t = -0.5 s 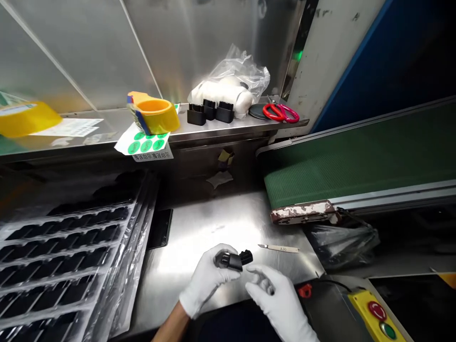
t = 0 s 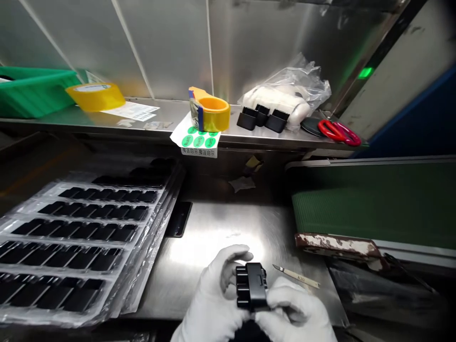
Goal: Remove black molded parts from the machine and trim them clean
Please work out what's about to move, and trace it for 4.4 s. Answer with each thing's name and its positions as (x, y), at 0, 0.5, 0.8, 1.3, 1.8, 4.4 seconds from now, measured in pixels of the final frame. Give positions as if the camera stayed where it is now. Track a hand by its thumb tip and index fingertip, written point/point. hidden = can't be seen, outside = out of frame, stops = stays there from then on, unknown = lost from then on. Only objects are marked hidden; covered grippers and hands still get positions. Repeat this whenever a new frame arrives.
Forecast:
black molded housing: (251, 286) (244, 283) (247, 284) (246, 289) (247, 286) (252, 298)
left hand: (260, 309)/(249, 257) (253, 312)/(236, 252) (254, 307)/(243, 258) (258, 310)/(253, 280) (249, 297)/(253, 286) (248, 296)/(267, 318)

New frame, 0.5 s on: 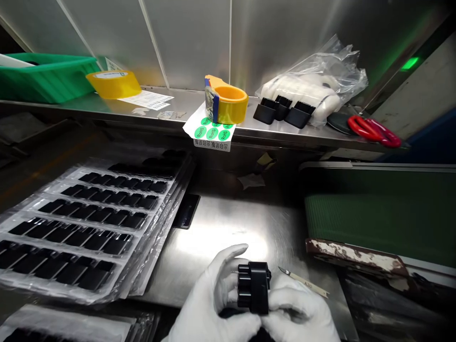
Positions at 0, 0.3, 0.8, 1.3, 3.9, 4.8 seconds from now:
black molded housing: (254, 287) (255, 287) (254, 293) (256, 291) (261, 303) outside
left hand: (263, 321)/(245, 252) (263, 315)/(253, 259) (268, 320)/(263, 286) (259, 304)/(264, 293) (258, 303)/(276, 328) outside

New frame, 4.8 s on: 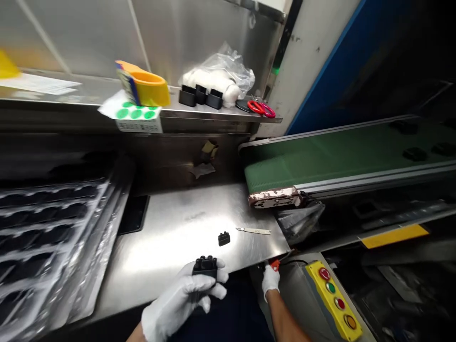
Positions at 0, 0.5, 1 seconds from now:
black molded housing: (204, 271) outside outside
left hand: (215, 280)/(223, 266) outside outside

